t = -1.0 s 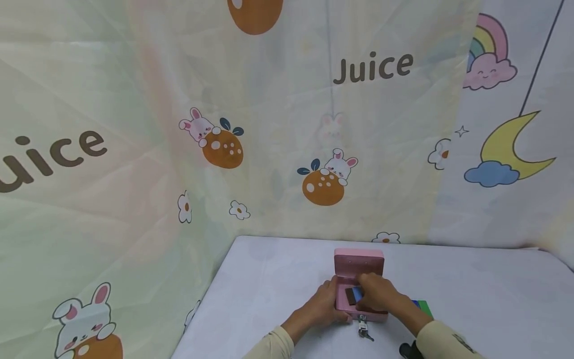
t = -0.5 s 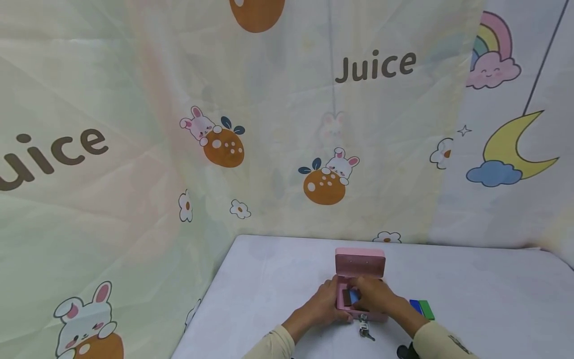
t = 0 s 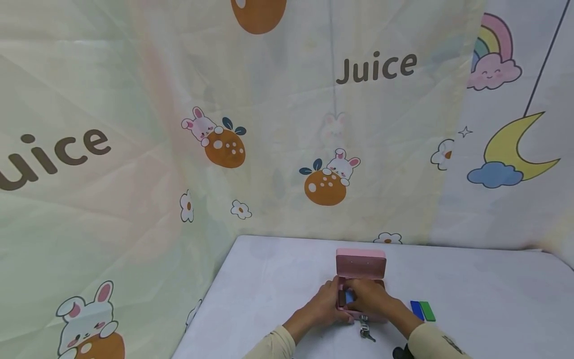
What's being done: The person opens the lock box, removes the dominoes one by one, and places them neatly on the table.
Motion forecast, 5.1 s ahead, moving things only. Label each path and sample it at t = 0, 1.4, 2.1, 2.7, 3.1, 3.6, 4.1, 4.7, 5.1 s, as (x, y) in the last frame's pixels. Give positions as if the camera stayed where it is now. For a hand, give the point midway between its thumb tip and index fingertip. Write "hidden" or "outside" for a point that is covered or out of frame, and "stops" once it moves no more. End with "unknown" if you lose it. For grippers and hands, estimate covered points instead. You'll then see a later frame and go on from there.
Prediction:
light blue domino: (349, 296) (349, 297) (349, 297) (349, 295) (350, 293) (351, 292) (355, 291) (360, 290) (364, 289)
right hand: (347, 303) (351, 300) (351, 299) (350, 298) (350, 299) (351, 296) (356, 297) (362, 296) (366, 295)

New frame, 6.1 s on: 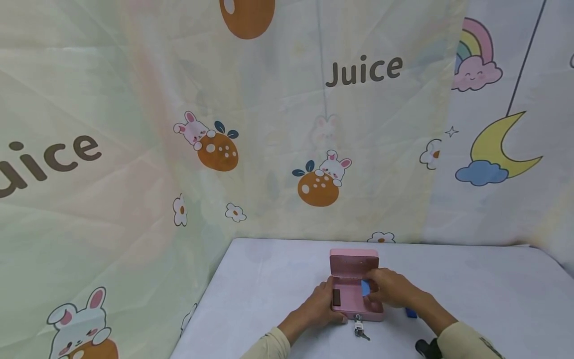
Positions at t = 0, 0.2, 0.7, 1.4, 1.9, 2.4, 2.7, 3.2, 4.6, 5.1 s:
light blue domino: (365, 288) (368, 287) (371, 288) (377, 289) (381, 291) (387, 291) (388, 292) (392, 294) (412, 298) (421, 301)
right hand: (367, 293) (369, 293) (372, 294) (380, 296) (384, 297) (389, 298) (391, 298) (394, 300) (412, 305) (421, 307)

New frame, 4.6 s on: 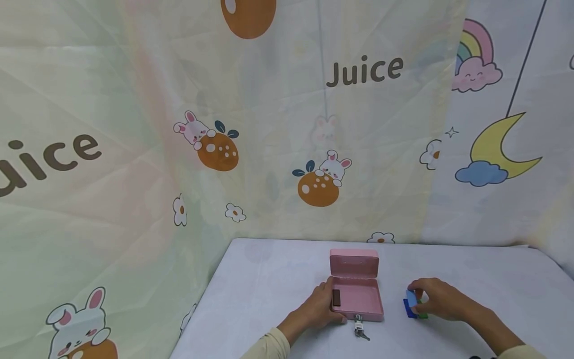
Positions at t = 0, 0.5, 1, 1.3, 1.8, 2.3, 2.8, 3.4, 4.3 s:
light blue domino: (412, 298) (421, 301) (426, 303) (430, 305) stops
right hand: (412, 305) (421, 307) (427, 308) (430, 311) (431, 313) (431, 313) (428, 312) (406, 300) (361, 296)

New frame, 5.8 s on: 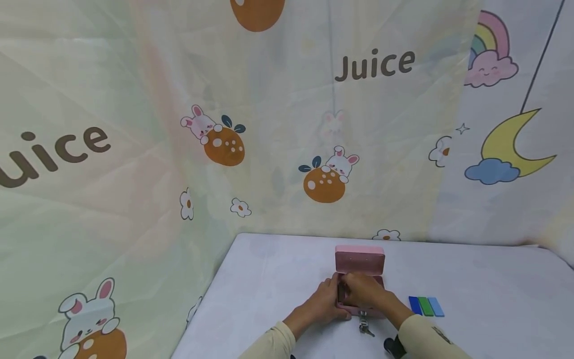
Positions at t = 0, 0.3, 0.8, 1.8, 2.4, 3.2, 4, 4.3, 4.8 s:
brown domino: (342, 292) (342, 292) (342, 291) (343, 289) (347, 288) (354, 287) (361, 287) (365, 287) (370, 286)
right hand: (343, 296) (343, 296) (341, 297) (343, 295) (346, 295) (352, 292) (361, 293) (365, 292) (370, 293)

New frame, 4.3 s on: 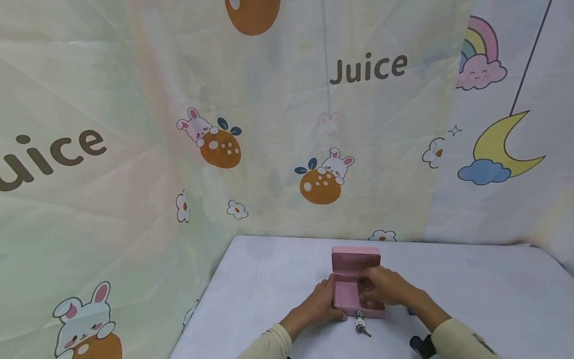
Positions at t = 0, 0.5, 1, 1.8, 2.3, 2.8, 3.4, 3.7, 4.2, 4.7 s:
brown domino: (361, 287) (366, 287) (370, 286) (380, 286) (387, 286) (391, 286) (401, 287) (405, 288) (417, 291) (428, 293)
right hand: (361, 293) (366, 293) (371, 293) (380, 292) (388, 293) (393, 294) (403, 294) (407, 294) (418, 297) (429, 300)

